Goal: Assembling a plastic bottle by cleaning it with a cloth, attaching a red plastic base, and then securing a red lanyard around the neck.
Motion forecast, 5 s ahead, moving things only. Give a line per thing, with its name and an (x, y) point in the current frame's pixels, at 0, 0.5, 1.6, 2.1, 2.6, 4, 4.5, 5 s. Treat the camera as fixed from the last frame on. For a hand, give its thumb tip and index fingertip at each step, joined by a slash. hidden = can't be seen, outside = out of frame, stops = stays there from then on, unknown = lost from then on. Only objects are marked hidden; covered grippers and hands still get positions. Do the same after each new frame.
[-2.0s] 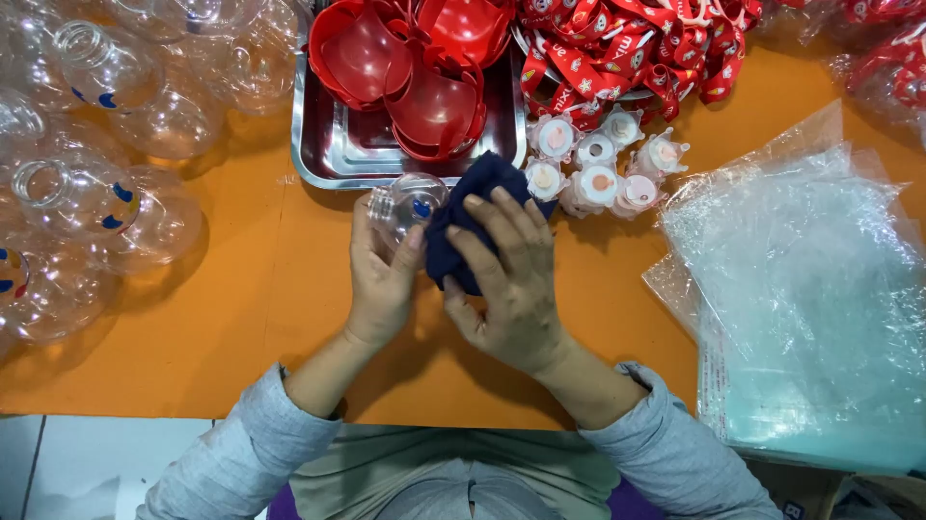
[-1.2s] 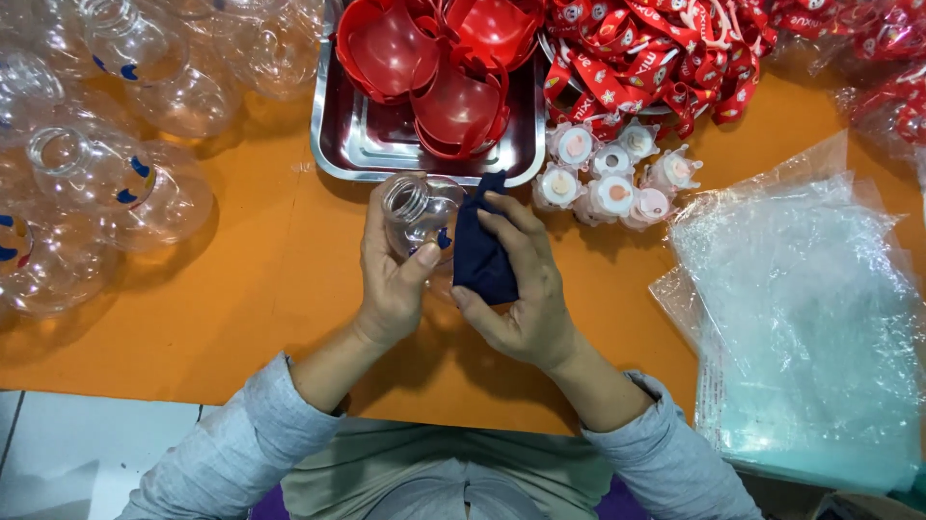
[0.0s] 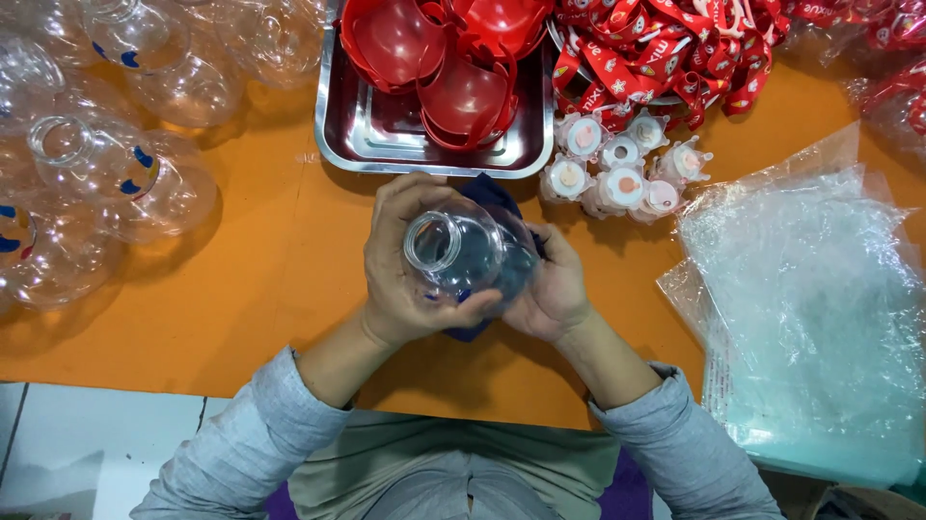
clear plastic bottle with printed face: (469, 256) (455, 229) (439, 224) (463, 247) (473, 241) (476, 227) (476, 221) (473, 228)
dark blue cloth: (495, 253) (492, 265) (474, 247) (511, 227) (524, 227) (496, 279) (498, 263) (513, 247)
left hand: (504, 301)/(443, 193) (489, 247)/(418, 167) (437, 211)/(426, 169) (477, 246)/(458, 180) (496, 287)/(469, 171) (490, 267)/(467, 161) (497, 263)/(463, 171) (487, 266)/(467, 170)
right hand: (518, 212)/(497, 232) (520, 222)/(488, 224) (456, 286)/(470, 243) (508, 251)/(493, 223) (515, 239)/(512, 236) (513, 250)/(518, 235) (515, 253)/(516, 247) (521, 237)/(512, 224)

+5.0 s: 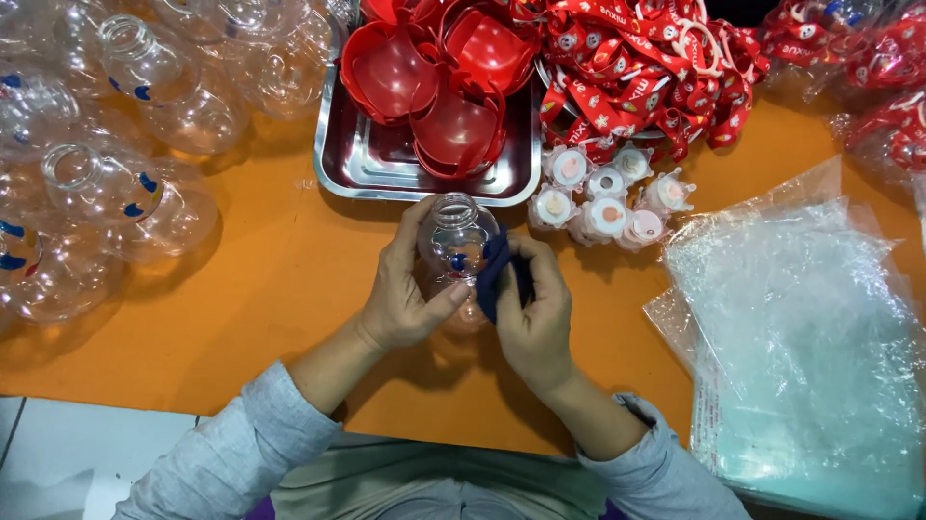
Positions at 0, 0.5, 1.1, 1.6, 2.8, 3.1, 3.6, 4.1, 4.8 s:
clear plastic bottle with printed face: (459, 256) (461, 260) (480, 264) (469, 251) (464, 242) (473, 247) (471, 266) (483, 286) (469, 262)
dark blue cloth: (498, 274) (500, 263) (524, 255) (486, 309) (519, 251) (507, 259) (509, 278) (527, 267) (510, 267)
left hand: (471, 292)/(454, 200) (472, 287)/(452, 201) (473, 272)/(471, 213) (419, 219)/(474, 220) (470, 259)/(444, 188) (481, 266)/(457, 200) (457, 277)/(471, 205) (470, 294)/(488, 229) (490, 301)/(462, 204)
right hand: (505, 264)/(498, 252) (502, 282)/(475, 261) (515, 271)/(487, 269) (501, 240)/(469, 256) (525, 267)/(504, 235) (504, 274)/(492, 244) (509, 278)/(495, 281) (516, 282)/(516, 293) (475, 287)/(489, 235)

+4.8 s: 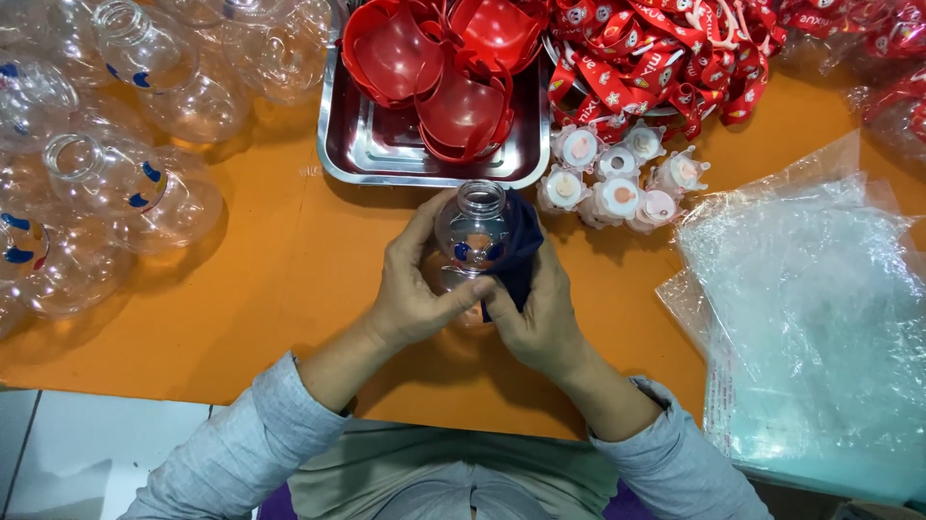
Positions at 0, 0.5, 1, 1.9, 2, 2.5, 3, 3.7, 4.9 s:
clear plastic bottle with printed face: (475, 248) (467, 249) (468, 302) (494, 294) (493, 289) (475, 264) stops
dark blue cloth: (517, 253) (491, 253) (498, 278) (529, 253) (531, 246) (523, 262) (510, 270) (528, 272) (532, 237)
left hand: (497, 287)/(467, 188) (463, 287)/(474, 201) (502, 363)/(469, 210) (504, 332)/(481, 201) (504, 331)/(480, 201) (480, 291)/(456, 193) (481, 285)/(460, 194) (480, 291)/(482, 204) (500, 287)/(459, 189)
right hand: (481, 273)/(495, 221) (485, 285)/(504, 210) (489, 290)/(489, 255) (553, 235)/(508, 232) (548, 235)/(504, 237) (519, 279)/(520, 211) (491, 286)/(504, 206) (510, 275)/(514, 251) (548, 258)/(540, 235)

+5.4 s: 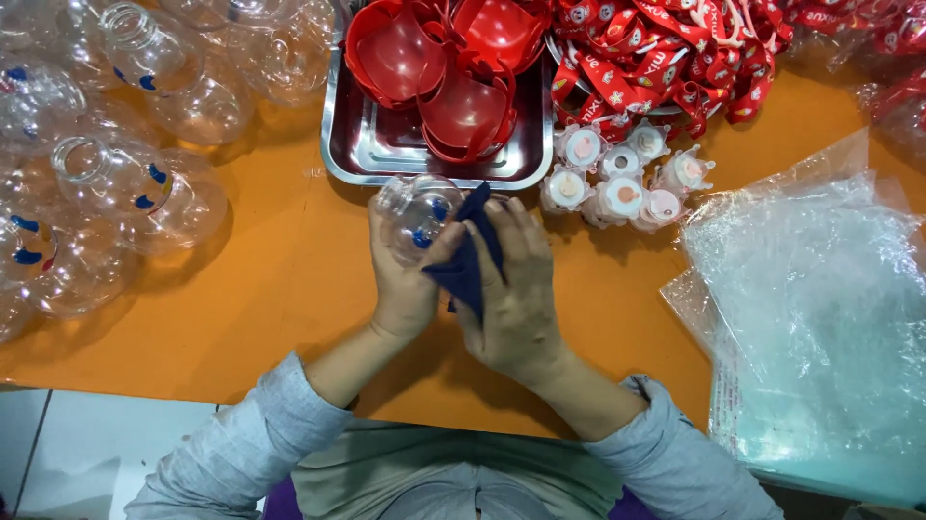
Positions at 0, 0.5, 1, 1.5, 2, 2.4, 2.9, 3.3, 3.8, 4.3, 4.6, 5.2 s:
clear plastic bottle with printed face: (428, 231) (432, 237) (434, 244) (442, 244) (467, 293) (477, 313) (480, 252) (483, 257) (461, 257) (438, 227) (428, 223) (470, 245)
dark blue cloth: (467, 257) (444, 288) (507, 251) (504, 268) (524, 280) (528, 288) (499, 277) (537, 219) (507, 240) (480, 259) (468, 267) (530, 237)
left hand: (468, 222)/(420, 189) (376, 197)/(443, 173) (380, 206)/(431, 189) (436, 256)/(398, 187) (455, 291)/(467, 213) (474, 336)/(493, 249) (491, 286)/(436, 180) (500, 299)/(449, 194) (499, 286)/(448, 192) (469, 253)/(415, 166) (464, 243)/(403, 161) (495, 318)/(464, 174)
right hand: (453, 294)/(467, 224) (428, 322)/(406, 295) (494, 310)/(502, 235) (541, 270)/(495, 250) (529, 262)/(525, 285) (514, 285)/(525, 296) (484, 227)/(469, 255) (556, 212)/(528, 242) (496, 270)/(495, 237) (456, 291)/(467, 247) (457, 294)/(452, 253) (528, 258)/(491, 262)

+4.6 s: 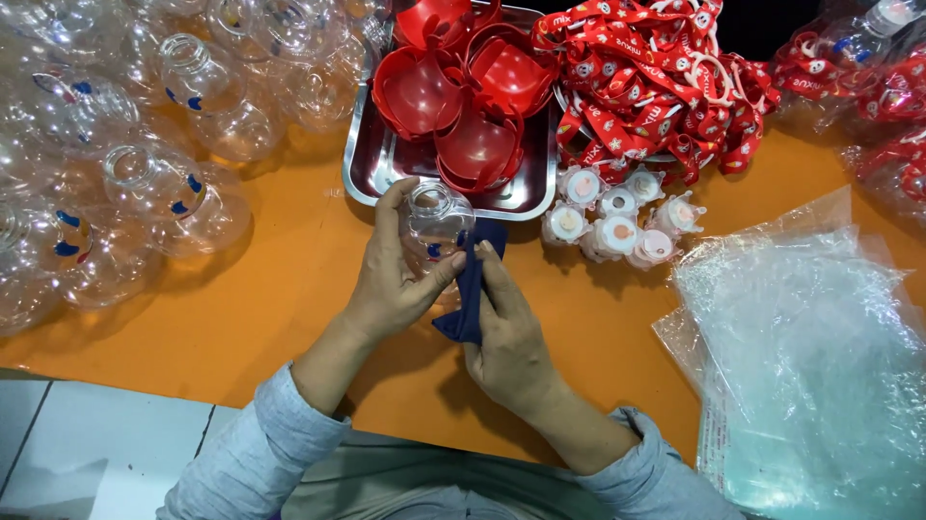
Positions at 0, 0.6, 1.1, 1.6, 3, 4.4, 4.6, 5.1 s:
clear plastic bottle with printed face: (438, 238) (476, 262) (500, 310) (474, 313) (492, 284) (475, 312) (454, 285) (414, 252)
dark blue cloth: (472, 282) (531, 261) (522, 252) (480, 258) (530, 296) (523, 315) (493, 292) (497, 236)
left hand: (470, 258)/(420, 181) (495, 331)/(475, 195) (492, 374)/(482, 196) (495, 365)/(459, 202) (496, 314)/(477, 226) (496, 368)/(445, 270) (475, 327)/(421, 238) (421, 286)/(393, 179)
right hand: (460, 307)/(458, 269) (529, 280)/(494, 282) (541, 230)/(510, 243) (466, 291)/(477, 251) (515, 322)/(542, 269) (543, 318)/(522, 312) (495, 318)/(502, 272) (525, 215)/(500, 206)

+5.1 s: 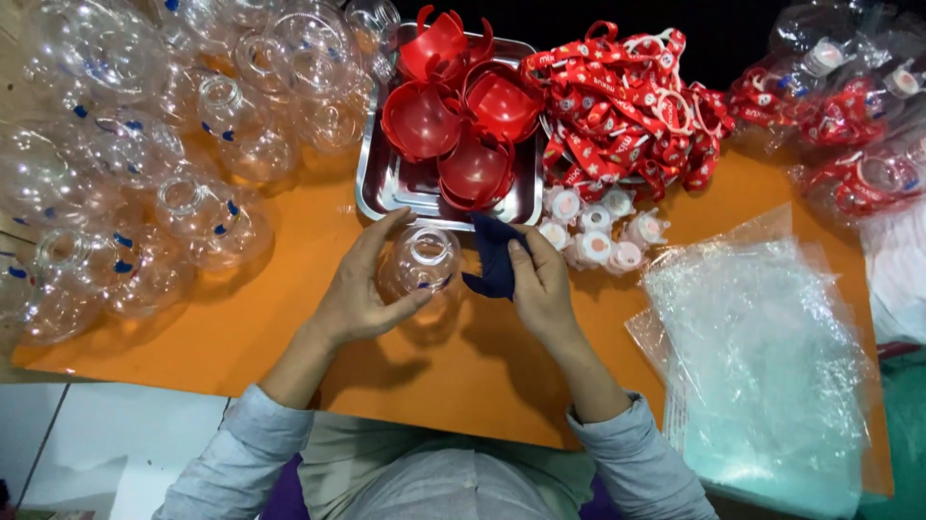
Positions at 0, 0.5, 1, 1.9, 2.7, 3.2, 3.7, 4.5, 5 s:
dark blue cloth: (495, 257) (488, 211) (519, 204) (565, 325) (513, 314) (522, 306) (521, 303) (515, 321) (509, 309)
red plastic base: (476, 170) (476, 170) (495, 130) (546, 306) (528, 303) (527, 301) (518, 297) (529, 297) (525, 292)
left hand: (433, 301)/(409, 212) (454, 165)/(442, 141) (458, 128)/(452, 140) (520, 263)/(545, 276) (514, 263)/(530, 279) (517, 261)/(530, 279) (513, 262)/(527, 278) (512, 265)/(528, 278) (505, 259)/(523, 269)
right hand: (519, 239)/(498, 231) (486, 192)/(496, 204) (536, 187)/(522, 199) (540, 300)/(540, 307) (520, 328)/(512, 318) (532, 318)/(533, 303) (533, 288)/(527, 278) (514, 317)/(512, 304) (519, 304)/(512, 292)

